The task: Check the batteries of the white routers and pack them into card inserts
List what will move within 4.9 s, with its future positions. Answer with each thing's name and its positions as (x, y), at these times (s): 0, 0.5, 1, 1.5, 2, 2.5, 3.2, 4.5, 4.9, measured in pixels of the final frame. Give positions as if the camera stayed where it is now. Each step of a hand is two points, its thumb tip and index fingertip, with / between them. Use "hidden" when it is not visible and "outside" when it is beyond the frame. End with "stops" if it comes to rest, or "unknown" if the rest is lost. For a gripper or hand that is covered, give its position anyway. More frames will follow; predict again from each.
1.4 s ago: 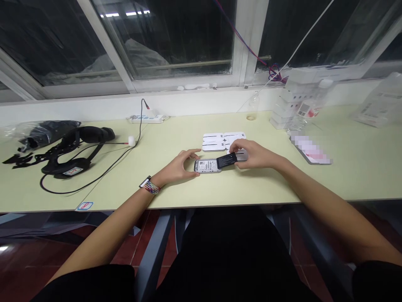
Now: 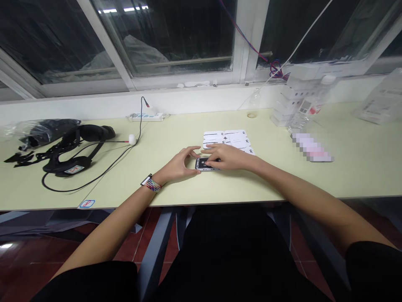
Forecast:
white router: (207, 165) (207, 164) (210, 163) (210, 164) (210, 166) (209, 165) (205, 161) (203, 155) (202, 154)
white router back cover: (247, 151) (247, 151) (237, 151) (218, 149) (210, 164) (209, 164) (207, 161) (204, 156) hidden
left hand: (200, 171)/(201, 148) (200, 171)/(201, 148) (199, 171)/(202, 149) (200, 171)/(203, 149) (201, 173)/(204, 157) (200, 172)/(203, 159) (196, 170)/(199, 151) (197, 159)/(200, 155) (197, 155)/(198, 148)
right hand: (209, 165)/(208, 170) (207, 164)/(201, 155) (231, 143)/(235, 144) (223, 143)/(217, 145) (210, 156)/(207, 160) (213, 159)/(204, 147) (203, 173)/(199, 143) (213, 155)/(205, 154) (209, 155)/(204, 150)

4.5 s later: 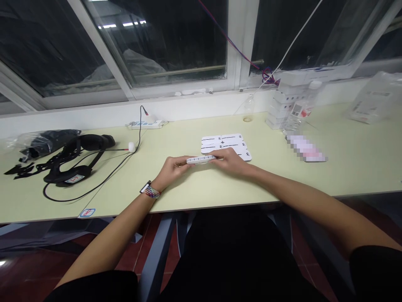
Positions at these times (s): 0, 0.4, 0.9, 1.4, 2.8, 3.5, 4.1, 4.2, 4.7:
white router: (201, 159) (200, 158) (208, 136) (211, 135) (214, 137) (213, 137) (215, 137) (211, 138) (211, 138)
white router: (211, 139) (211, 139) (211, 139) (211, 139) (215, 147) (215, 148) (215, 148) (211, 148) (211, 148)
white router: (211, 148) (211, 148) (211, 148) (211, 148) (213, 157) stops
left hand: (195, 164)/(199, 160) (196, 160)/(196, 153) (191, 155)/(194, 144) (195, 162)/(201, 153) (215, 144)/(219, 139) (215, 145)/(219, 139) (213, 142)/(218, 138) (206, 138)/(211, 133) (194, 142)/(196, 137)
right hand: (211, 160)/(203, 159) (207, 159)/(202, 154) (211, 142)/(206, 131) (212, 136)/(207, 132) (229, 144)/(225, 140) (228, 145)/(225, 140) (230, 142)/(227, 137) (237, 136)/(234, 130) (246, 136)/(242, 133)

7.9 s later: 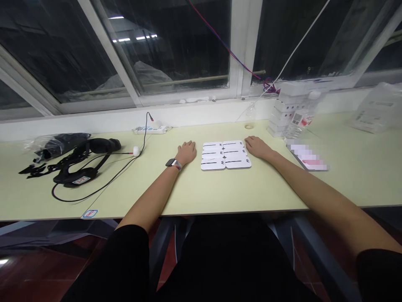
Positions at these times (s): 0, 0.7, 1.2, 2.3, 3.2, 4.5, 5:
white router: (238, 164) (238, 164) (238, 164) (236, 164) (238, 182) (230, 181) (229, 183)
white router back cover: hidden hidden hidden hidden (238, 181) (228, 180) (226, 182)
right hand: (247, 143)/(244, 143) (247, 142)/(244, 143) (247, 142)/(244, 143) (236, 173)/(233, 174) (230, 174)/(227, 172) (240, 186)/(231, 187) (242, 185)/(235, 189)

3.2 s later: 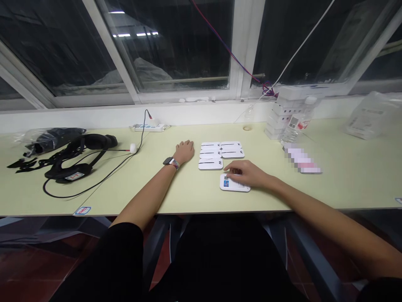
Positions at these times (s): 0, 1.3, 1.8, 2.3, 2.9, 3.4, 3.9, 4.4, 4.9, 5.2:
white router: (235, 183) (227, 181) (226, 184) (226, 184) (226, 183) (225, 183) (224, 182) (221, 182) (219, 181) (217, 183)
white router back cover: (235, 181) (225, 180) (223, 182) (223, 183) (223, 182) (224, 180) (228, 172) (232, 148) stops
left hand: (196, 150)/(194, 145) (223, 192)/(231, 158) (223, 193)/(233, 162) (223, 195)/(233, 163) (223, 194)/(234, 165) (223, 192)/(234, 165) (224, 191)/(232, 163) (213, 192)/(215, 172) (210, 189)/(211, 167) (209, 189)/(210, 166)
right hand: (227, 175)/(224, 173) (237, 186)/(227, 187) (239, 186)/(231, 189) (238, 186)/(231, 190) (236, 185)/(232, 189) (230, 188)/(223, 175) (238, 175)/(240, 179) (240, 149)/(237, 142) (217, 184)/(215, 186) (215, 183)/(216, 184)

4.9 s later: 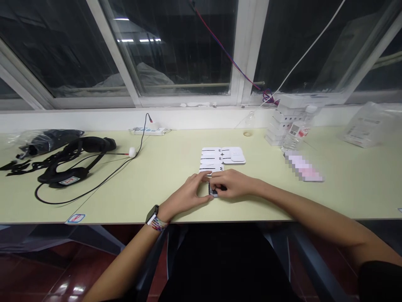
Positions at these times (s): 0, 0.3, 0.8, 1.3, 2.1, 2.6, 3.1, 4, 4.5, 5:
black battery: (218, 187) (216, 188) (216, 188) (216, 189) (224, 192) (221, 187) (219, 190) (247, 187) stops
right hand: (219, 191)/(217, 193) (216, 190)/(217, 191) (216, 190)/(218, 189) (214, 192)/(215, 194) (215, 182)/(213, 184) (215, 193)/(211, 186) (213, 197)/(207, 188) (260, 192)/(254, 181) stops

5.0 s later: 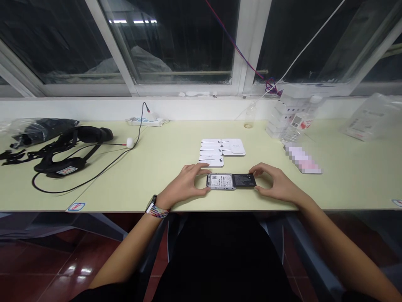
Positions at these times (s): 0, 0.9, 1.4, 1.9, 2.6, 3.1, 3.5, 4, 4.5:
black battery: (244, 180) (244, 178) (233, 174) (220, 180) (221, 180) (221, 180) hidden hidden hidden
white router back cover: (233, 147) (233, 147) (233, 147) (233, 147) (232, 147) (235, 148) (220, 176) (222, 180) (222, 180)
left hand: (209, 189)/(212, 167) (209, 189)/(211, 167) (209, 189)/(212, 167) (209, 189)/(210, 166) (209, 189)/(211, 167) (209, 189)/(211, 168) (209, 190)/(211, 165) (209, 190)/(212, 175) (210, 189)/(212, 178)
right hand: (257, 186)/(251, 175) (255, 184)/(251, 160) (235, 177)/(233, 151) (218, 183)/(209, 175) (230, 161)/(225, 154) (241, 148)/(238, 149) (227, 171)/(224, 168) (229, 178)/(227, 177) (231, 185)/(225, 180)

